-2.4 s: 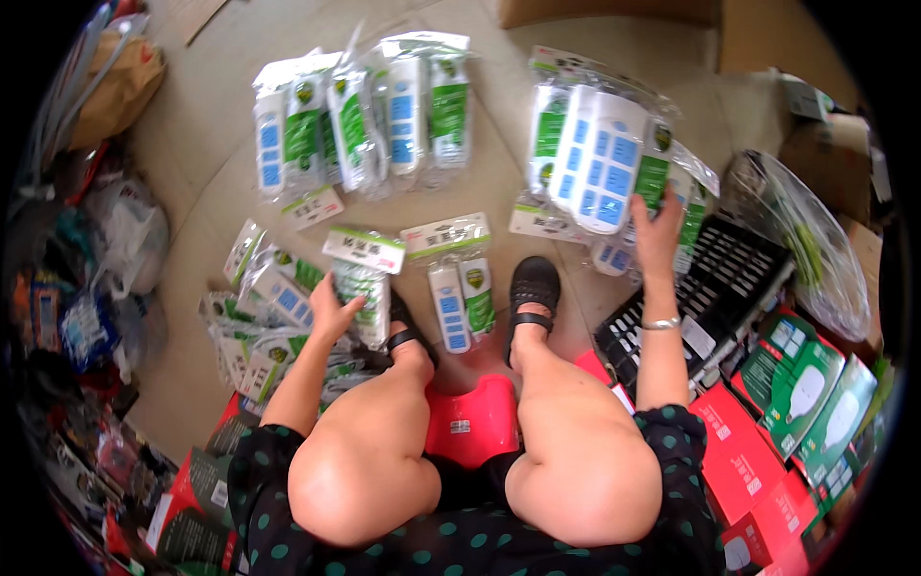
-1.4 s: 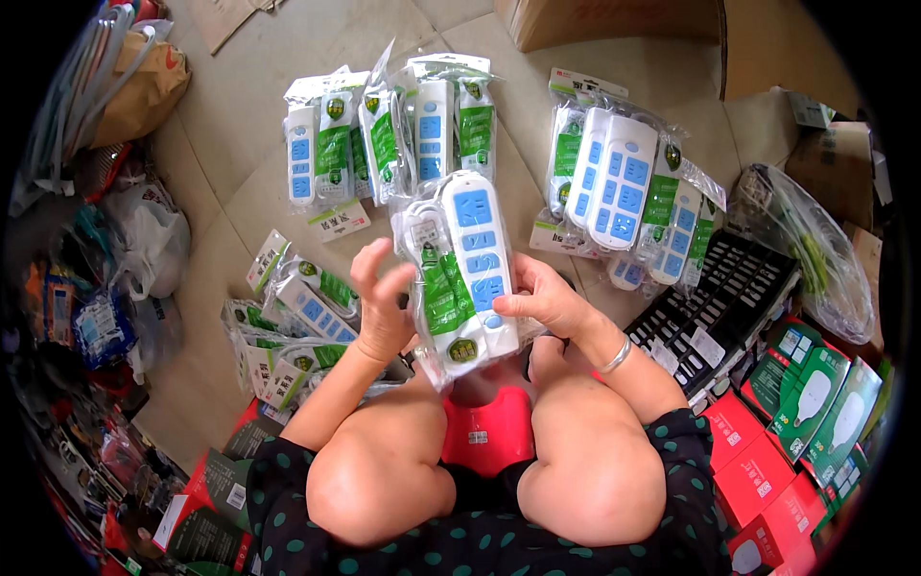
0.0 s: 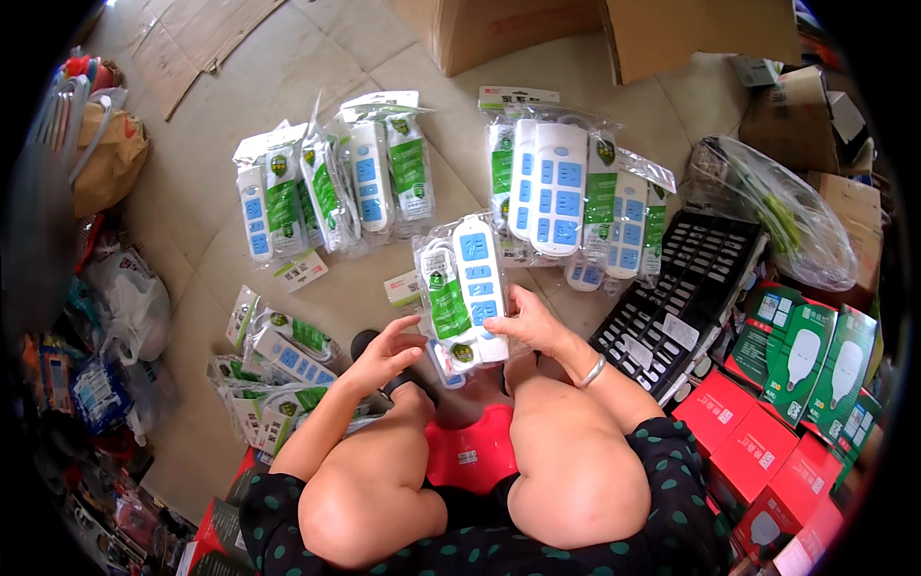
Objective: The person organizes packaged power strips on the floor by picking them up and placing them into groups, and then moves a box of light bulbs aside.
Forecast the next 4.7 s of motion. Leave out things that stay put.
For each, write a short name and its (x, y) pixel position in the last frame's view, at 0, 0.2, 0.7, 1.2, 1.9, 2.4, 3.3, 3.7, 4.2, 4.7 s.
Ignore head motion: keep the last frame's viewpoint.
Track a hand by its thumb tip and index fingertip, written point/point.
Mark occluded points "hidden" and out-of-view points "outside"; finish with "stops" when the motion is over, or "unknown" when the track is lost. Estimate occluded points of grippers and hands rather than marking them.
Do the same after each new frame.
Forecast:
packaged white power strip: (463, 295) (486, 291) (647, 249) (488, 300) (455, 331) (450, 332) hidden hidden hidden hidden
packaged white power strip: (295, 353) (295, 353) (295, 353) (295, 353) (295, 343) (299, 330) (449, 342) (443, 355) stops
packaged white power strip: hidden hidden hidden (284, 404) (284, 404) (284, 404) (301, 390) (318, 369) (389, 241) (376, 286)
left hand: (420, 353)/(418, 319) (407, 358)/(406, 331) (397, 372)/(395, 351) (370, 350)/(367, 336) (277, 343)/(248, 327) (258, 353)/(260, 360) (317, 392)/(311, 369) (304, 395)/(305, 376) (389, 343)/(375, 303) (377, 313)/(377, 284)
right hand: (484, 324)/(481, 298) (509, 326)/(510, 295) (656, 281)/(656, 258) (516, 325)/(510, 298) (490, 331)/(495, 316) (486, 318)/(485, 303) (485, 358)/(505, 337) (475, 307)/(467, 298) (437, 341)/(426, 280) (439, 310)/(441, 267)

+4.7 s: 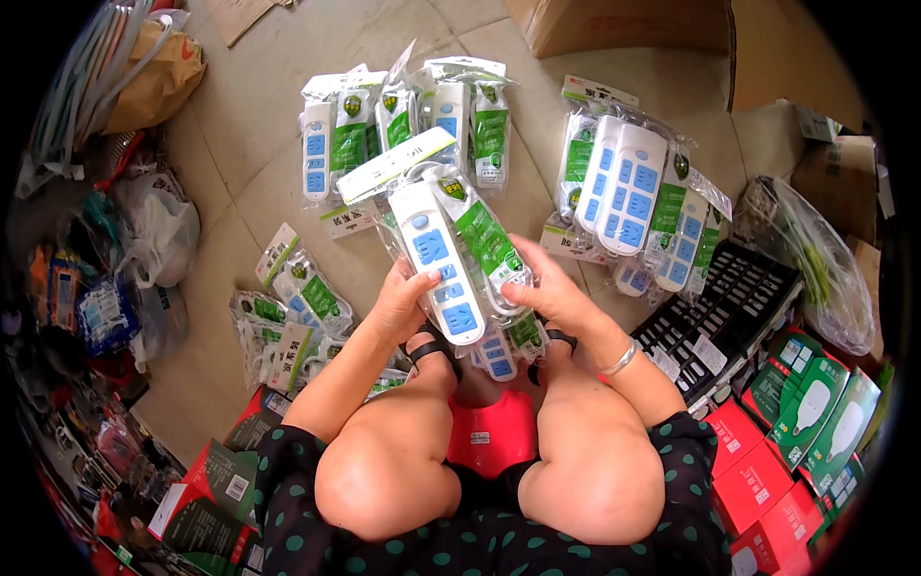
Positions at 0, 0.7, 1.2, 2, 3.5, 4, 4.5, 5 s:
packaged white power strip: (446, 245) (467, 313) (443, 333) stops
packaged white power strip: (305, 285) (305, 285) (305, 285) (322, 287) (488, 318) stops
packaged white power strip: hidden hidden hidden hidden (325, 359) (339, 366) (364, 303) (432, 271)
left hand: (439, 273)/(440, 244) (429, 307)/(423, 286) (386, 304)/(385, 296) (334, 284)/(295, 284) (357, 380)/(347, 355) (328, 379)/(324, 369) (328, 365)/(337, 356) (309, 246)/(372, 220)
right hand: (505, 282)/(510, 241) (523, 364)/(517, 338) (519, 363)/(504, 339) (530, 319)/(520, 295) (531, 327)/(539, 296) (544, 295)/(544, 277) (471, 306)/(466, 234) (483, 285)/(475, 258)

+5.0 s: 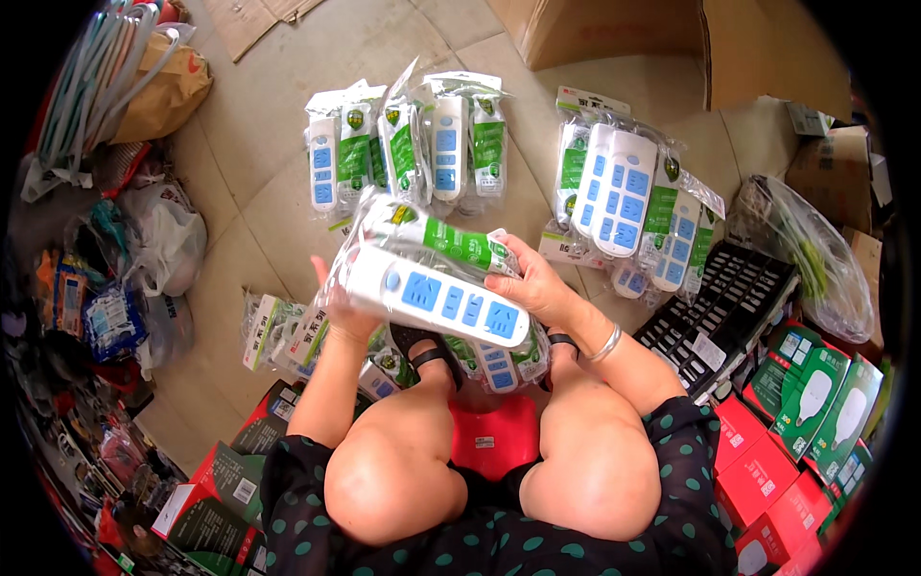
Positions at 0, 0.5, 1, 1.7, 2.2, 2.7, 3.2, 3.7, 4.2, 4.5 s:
packaged white power strip: (432, 276) (448, 267) (504, 328) (485, 350) stops
packaged white power strip: hidden (367, 289) (389, 264) (446, 278) (403, 155) (366, 156) stops
packaged white power strip: hidden hidden hidden hidden (306, 347) (312, 337) (329, 357) (394, 261) (500, 169) (465, 269)
packaged white power strip: hidden hidden hidden hidden hidden (382, 366) (382, 366) (382, 366) (382, 366) (359, 372)
left hand: (313, 255)/(373, 229) (452, 316)/(451, 274) (366, 295)/(362, 275) (386, 268)/(374, 259) (366, 256)/(352, 239) (329, 330)/(314, 310) (304, 378)/(324, 351) (288, 234)/(318, 216) (387, 360)/(380, 336) (363, 368)/(362, 360)
right hand: (481, 288)/(473, 263) (493, 294)/(495, 251) (529, 337)/(534, 296) (490, 313)/(480, 268) (442, 196)/(460, 155) (471, 202)/(476, 170) (440, 332)/(407, 259) (452, 287)/(444, 248) (535, 227)/(537, 182) (516, 303)/(515, 241)

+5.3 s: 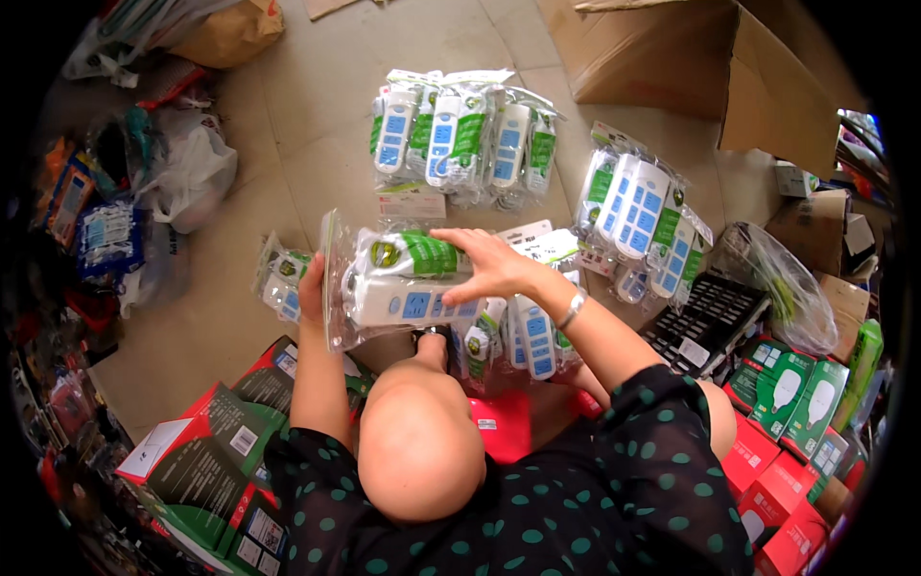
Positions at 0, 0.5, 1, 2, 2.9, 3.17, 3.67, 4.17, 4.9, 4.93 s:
packaged white power strip: (403, 281) (515, 334) (519, 339) (519, 339) hidden hidden hidden hidden hidden hidden
packaged white power strip: (401, 282) (412, 254) (404, 235) (513, 289) (507, 317) stops
packaged wide double-row power strip: (285, 281) (285, 281) (285, 281) (296, 289) (495, 204) (678, 205) (680, 255) (669, 246) hidden hidden
packaged white power strip: hidden hidden hidden hidden (301, 276) (301, 279) (293, 275) (394, 205) (677, 226) (672, 230)
left hand: (314, 253)/(353, 237) (433, 297)/(382, 271) (408, 296)/(391, 268) (324, 301)/(290, 319) (372, 272)/(360, 257) (328, 295)/(302, 304) (328, 291)/(320, 294) (406, 290)/(410, 273) (347, 302)/(333, 318) (349, 302)/(336, 320)
right hand: (452, 301)/(443, 244) (540, 379)/(551, 355) (459, 312)/(470, 277) (532, 314)/(536, 289) (515, 248)/(513, 217) (688, 243)/(680, 229) (697, 259)/(714, 249) (419, 258)/(431, 214) (682, 259)/(687, 243) (677, 266)/(681, 249)

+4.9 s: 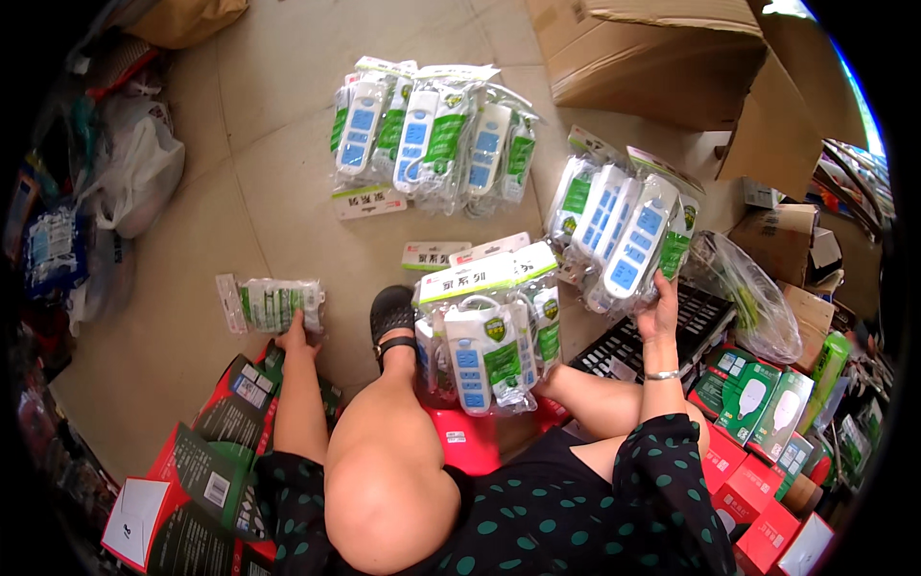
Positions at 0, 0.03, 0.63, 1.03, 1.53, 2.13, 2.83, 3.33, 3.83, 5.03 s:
packaged white power strip: (470, 351) (470, 351) (470, 351) (470, 351) (470, 351) (470, 351) (470, 351) (450, 322) (469, 354) (433, 464)
packaged white power strip: (485, 346) (485, 346) (485, 346) (485, 346) (485, 346) (485, 346) (527, 339) (521, 322) stops
packaged white power strip: (649, 238) (644, 242) (654, 267) stops
packaged white power strip: (273, 304) (277, 304) (264, 294) (298, 221) (377, 129) (372, 135) stops
green and red light bulb box: hidden hidden hidden hidden hidden (196, 561) (196, 561) (196, 561) (196, 561) outside
left hand: (297, 310)/(282, 326) (299, 309)/(286, 327) (290, 306)/(284, 308) (331, 279)/(296, 259) (357, 267)/(353, 239) (319, 253)/(312, 225) (402, 484)/(391, 459) (446, 355)/(410, 339) (436, 413)/(406, 378) outside
right hand: (656, 274)/(660, 257) (651, 282)/(654, 262) (564, 343)/(577, 313) (417, 309)/(427, 238) (400, 162)/(410, 116) (543, 302)/(557, 273) (488, 352)/(525, 311) (444, 383)/(466, 345) (460, 336)/(492, 303) (406, 440)/(408, 389)

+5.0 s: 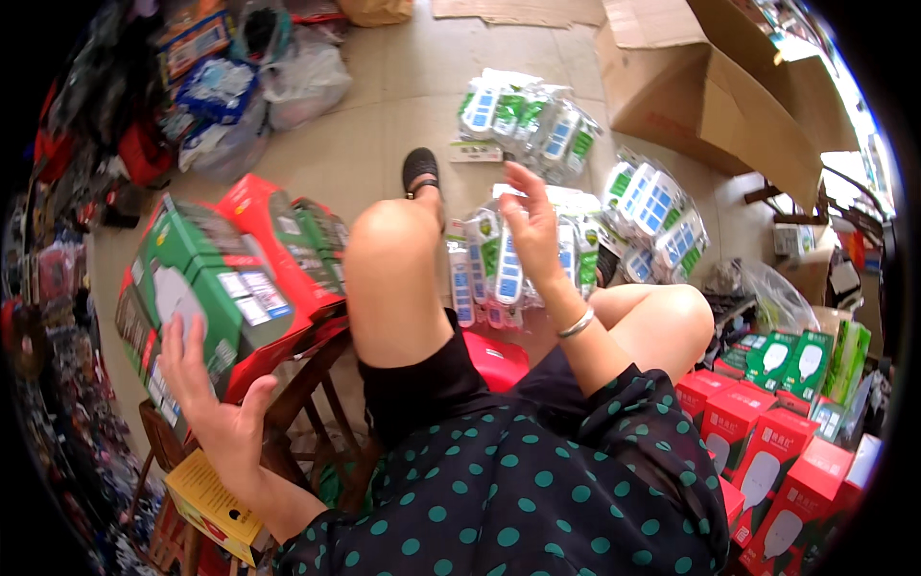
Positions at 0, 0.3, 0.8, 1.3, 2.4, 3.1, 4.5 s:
packaged white power strip: hidden hidden hidden (480, 216) (480, 216) (476, 260) (403, 206)
packaged white power strip: (507, 259) (524, 256) (470, 209) (398, 207) hidden hidden hidden
packaged white power strip: hidden hidden hidden (514, 257) (504, 264) (396, 217) hidden
left hand: (281, 373)/(198, 314) (433, 207)/(398, 141) (455, 208)/(450, 216) (386, 226)/(368, 212) (408, 215)/(392, 192) (379, 202)/(363, 203) (389, 186)/(359, 177)
right hand: (502, 203)/(513, 176) (524, 269)/(564, 258) (478, 215)/(493, 207) (472, 263)/(497, 234) (506, 263)/(519, 256) (461, 257)/(475, 236) (504, 253)/(536, 229)

